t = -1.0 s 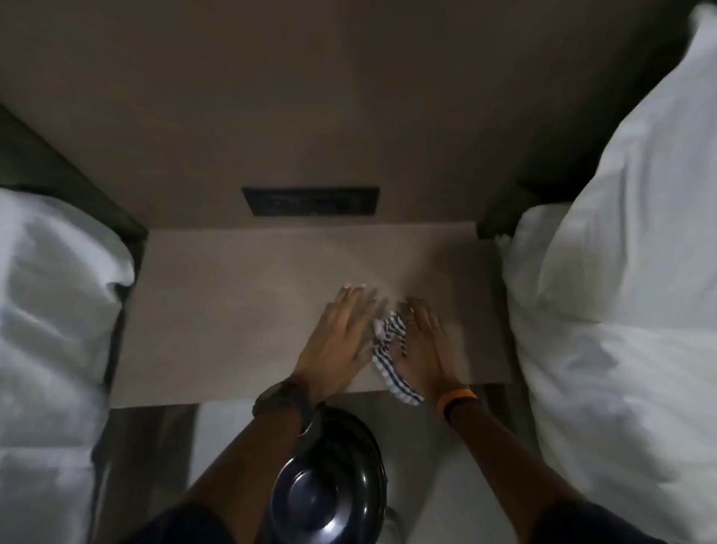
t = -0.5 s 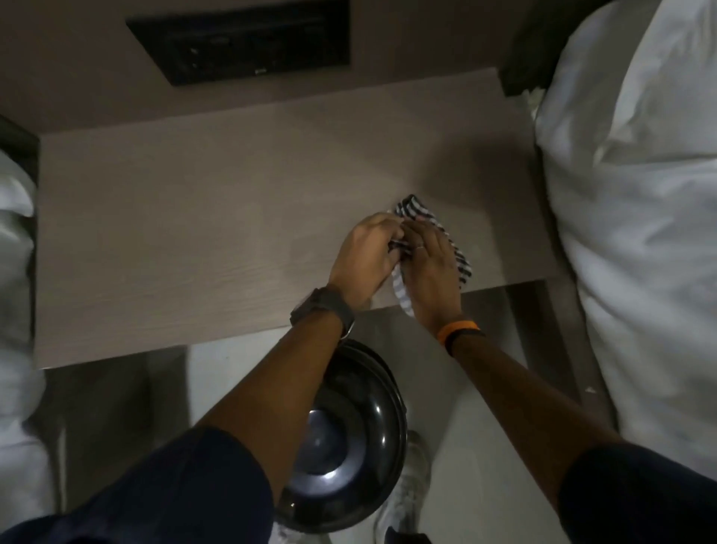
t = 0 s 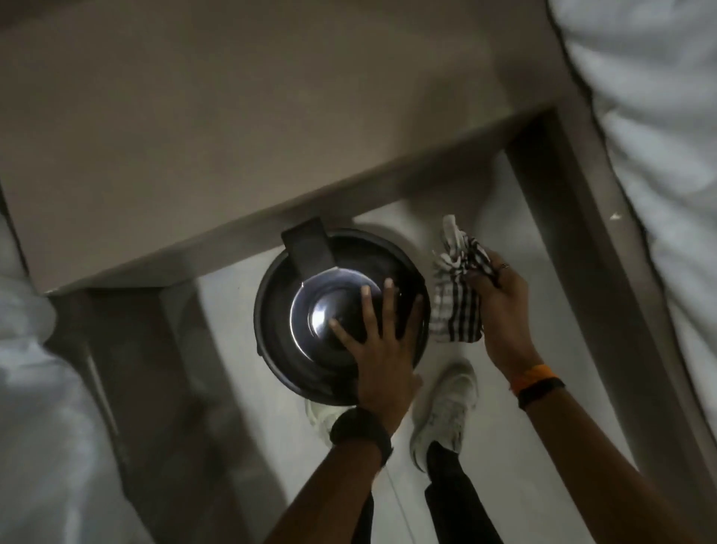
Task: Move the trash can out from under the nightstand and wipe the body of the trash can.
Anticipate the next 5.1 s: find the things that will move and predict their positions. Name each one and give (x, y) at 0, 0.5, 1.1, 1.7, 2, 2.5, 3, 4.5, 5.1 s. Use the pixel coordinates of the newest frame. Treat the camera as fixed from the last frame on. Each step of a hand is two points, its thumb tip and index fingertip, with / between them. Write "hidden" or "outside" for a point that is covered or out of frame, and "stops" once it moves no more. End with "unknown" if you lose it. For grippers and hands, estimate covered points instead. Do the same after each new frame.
black and white checkered rag: (458, 283) (420, 328) (313, 298) (298, 309) (274, 312) (289, 313) (349, 331) (399, 290) (368, 273)
dark pedal trash can with black lid: (339, 316) (319, 317) (295, 302) (277, 336) (282, 332) (296, 346) (307, 324) (341, 299) (349, 279)
left hand: (428, 377)/(411, 297) (357, 363)/(302, 280) (323, 345)/(248, 269) (296, 424)/(236, 354) (293, 393)/(249, 355) (323, 420)/(299, 386) (334, 382)/(296, 329) (351, 314)/(290, 252) (352, 314)/(288, 241)
right hand: (471, 273)/(463, 247) (421, 326)/(410, 305) (317, 318)/(318, 287) (316, 299)/(309, 281) (287, 322)/(272, 299) (284, 289)/(276, 284) (351, 336)/(362, 306) (394, 295)/(398, 273) (365, 293)/(362, 263)

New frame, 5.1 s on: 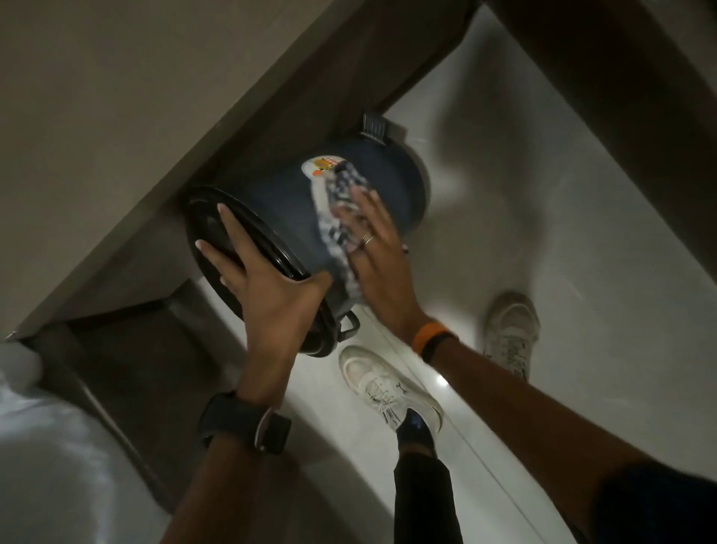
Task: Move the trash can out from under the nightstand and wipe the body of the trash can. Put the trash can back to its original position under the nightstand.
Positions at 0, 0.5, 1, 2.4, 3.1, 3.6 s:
black and white checkered rag: (339, 219) (310, 237) (344, 211) (436, 200) (462, 214) (457, 43)
dark pedal trash can with black lid: (306, 230) (294, 247) (298, 240) (332, 243) (364, 249) (364, 233)
left hand: (331, 273)/(227, 208) (281, 229)/(218, 221) (370, 301)/(261, 195) (379, 281)/(274, 201) (465, 329)/(425, 239) (395, 172)/(324, 109)
right hand: (343, 244)/(329, 210) (326, 260)/(310, 227) (351, 239)/(346, 202) (433, 205)/(444, 186) (449, 213)/(439, 209) (472, 34)/outside

